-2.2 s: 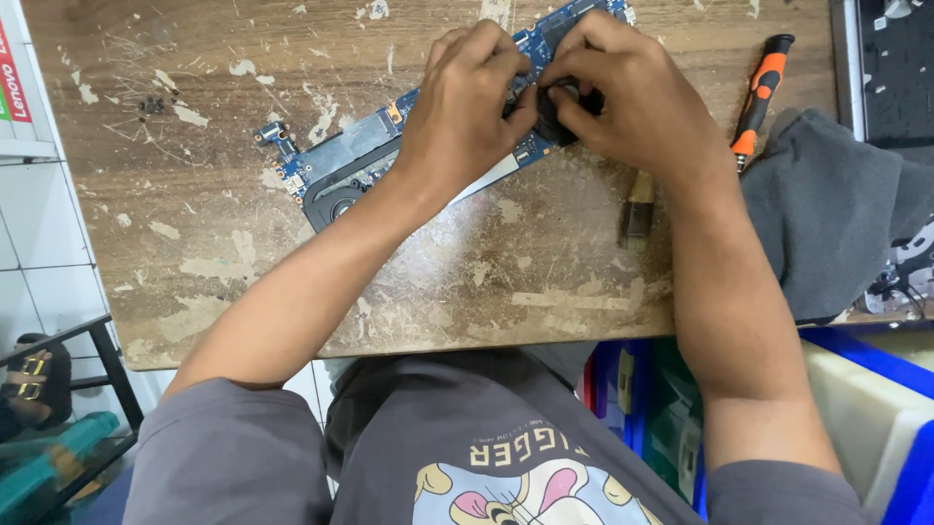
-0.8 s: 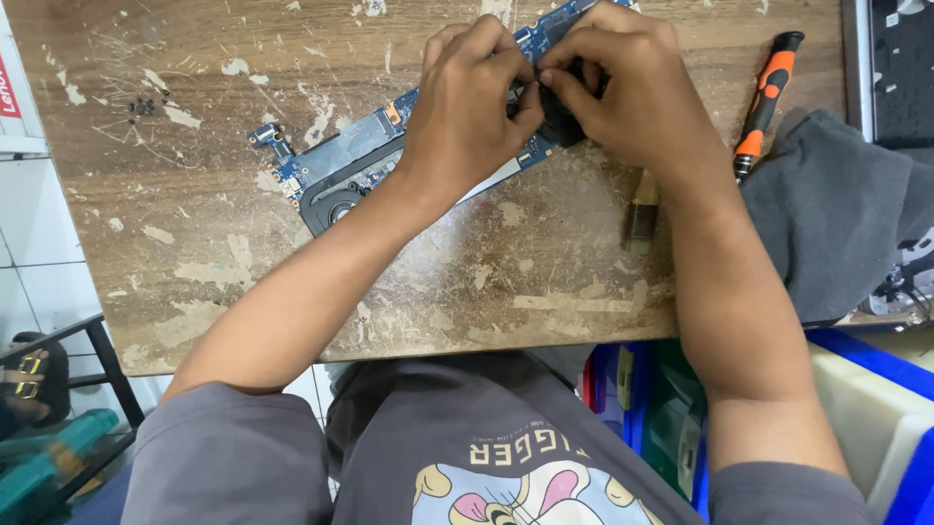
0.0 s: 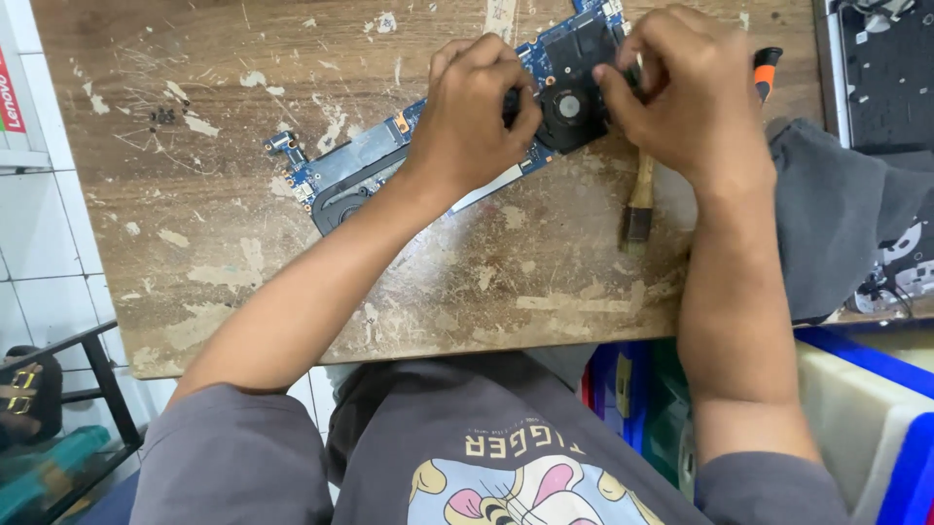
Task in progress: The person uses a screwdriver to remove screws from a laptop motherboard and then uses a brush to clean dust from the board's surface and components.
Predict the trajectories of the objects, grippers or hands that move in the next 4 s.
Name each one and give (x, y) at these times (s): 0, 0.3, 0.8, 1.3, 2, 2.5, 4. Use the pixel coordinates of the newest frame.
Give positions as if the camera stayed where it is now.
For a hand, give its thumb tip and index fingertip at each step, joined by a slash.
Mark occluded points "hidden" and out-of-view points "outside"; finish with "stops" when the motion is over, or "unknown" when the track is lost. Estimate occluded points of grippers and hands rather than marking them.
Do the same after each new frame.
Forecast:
small wooden brush with red-tipped handle: (644, 182) (647, 192) (655, 129) (642, 65) (629, 66) (592, 95) (589, 94)
left hand: (529, 94)/(530, 96) (514, 89)/(529, 91) (513, 95)/(533, 83) (497, 101)/(532, 44) (495, 103)/(532, 48) (480, 76)/(509, 32) (483, 80)/(517, 41)
right hand: (601, 74)/(628, 79) (606, 165)/(697, 174) (639, 129)/(658, 68) (616, 52)/(627, 47) (597, 56)/(608, 56) (563, 72)/(567, 74) (554, 91)/(548, 93)

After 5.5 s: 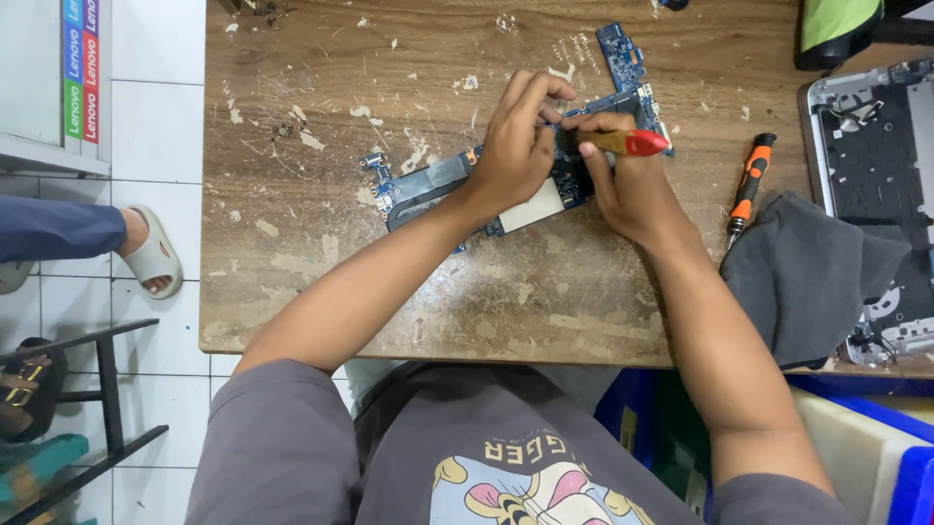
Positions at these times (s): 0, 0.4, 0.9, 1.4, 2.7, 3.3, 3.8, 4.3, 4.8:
small wooden brush with red-tipped handle: (611, 141) (608, 138) (614, 134) (606, 141) (465, 185) (406, 180) (421, 193) (435, 207) (465, 197)
left hand: (536, 131)/(571, 104) (537, 129)/(570, 101) (536, 130)/(569, 102) (536, 131)/(568, 101) (407, 243)/(365, 178) (408, 246)/(370, 182) (407, 244)/(369, 181) (414, 257)/(378, 184) (412, 257)/(396, 202)
right hand: (585, 145)/(584, 131) (584, 145)/(574, 139) (584, 148)/(574, 141) (582, 145)/(575, 137) (424, 206)/(431, 188) (379, 194)/(381, 193) (403, 213)/(408, 210) (410, 220)/(420, 225) (436, 210)/(440, 216)

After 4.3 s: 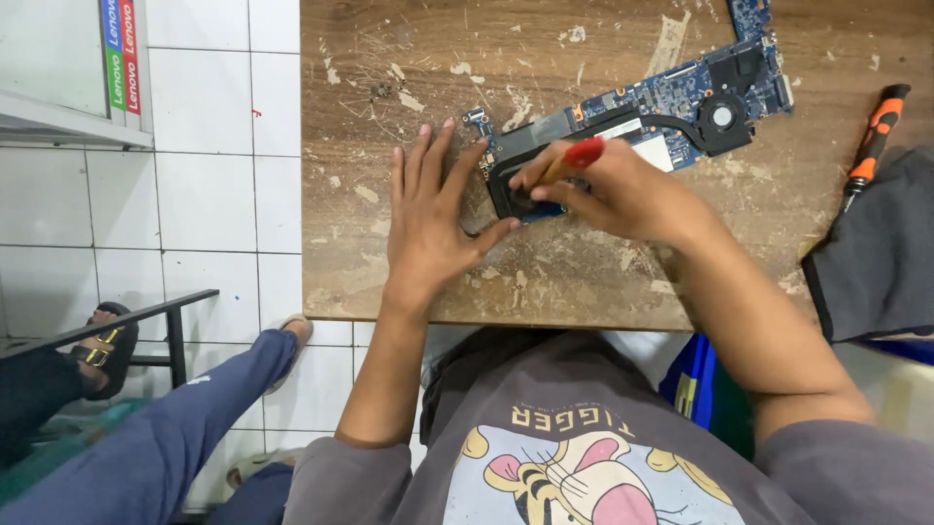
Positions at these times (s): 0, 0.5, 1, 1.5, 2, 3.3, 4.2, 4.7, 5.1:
small wooden brush with red-tipped handle: (559, 168) (589, 157) (583, 168) (592, 178) (584, 183) (526, 221) (738, 129) (653, 173) (635, 174)
left hand: (519, 222)/(484, 146) (518, 222)/(503, 165) (517, 219)/(507, 173) (517, 217)/(507, 173) (513, 217)/(507, 172) (503, 210)/(508, 169) stops
right hand: (531, 183)/(541, 188) (557, 171)/(559, 178) (555, 191)/(561, 191) (567, 193)/(572, 185) (549, 204)/(562, 200) (503, 225)/(522, 229) (691, 137)/(697, 137) (609, 167)/(616, 162) (607, 166)/(613, 171)

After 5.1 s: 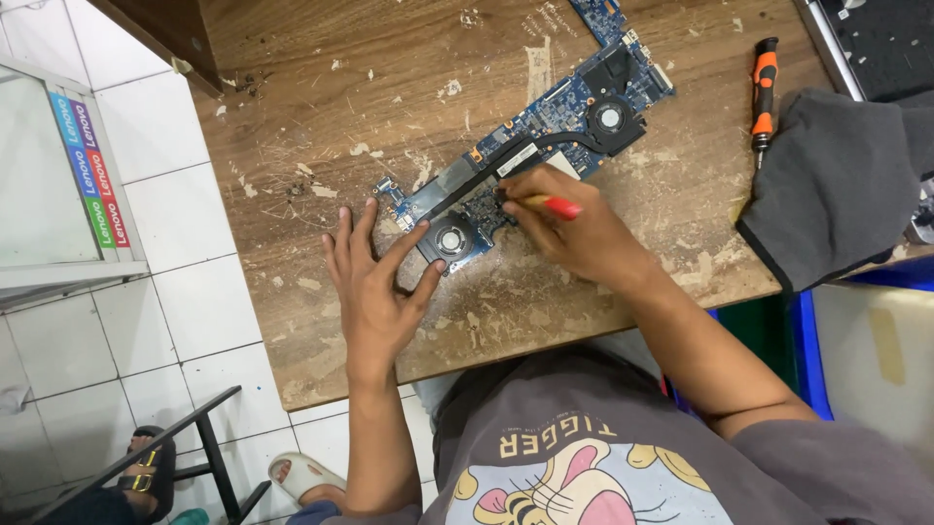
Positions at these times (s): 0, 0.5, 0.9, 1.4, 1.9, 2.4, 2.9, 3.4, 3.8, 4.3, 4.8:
small wooden brush with red-tipped handle: (539, 203) (536, 196) (591, 130) (597, 111) (610, 112) (614, 157) (610, 136) (621, 158) (562, 235) (617, 237) (631, 227)
left hand: (443, 264)/(428, 228) (443, 265)/(428, 228) (443, 265)/(428, 229) (446, 266)/(427, 230) (444, 266)/(429, 232) (451, 274)/(429, 233) stops
right hand: (512, 202)/(518, 205) (505, 212)/(518, 213) (562, 141)/(574, 155) (560, 130)/(569, 145) (558, 125)/(583, 139) (558, 165)/(571, 167) (572, 158)/(571, 158) (582, 172)/(582, 173) (524, 237)/(524, 231) (565, 222)/(574, 224) (580, 200)/(605, 202)

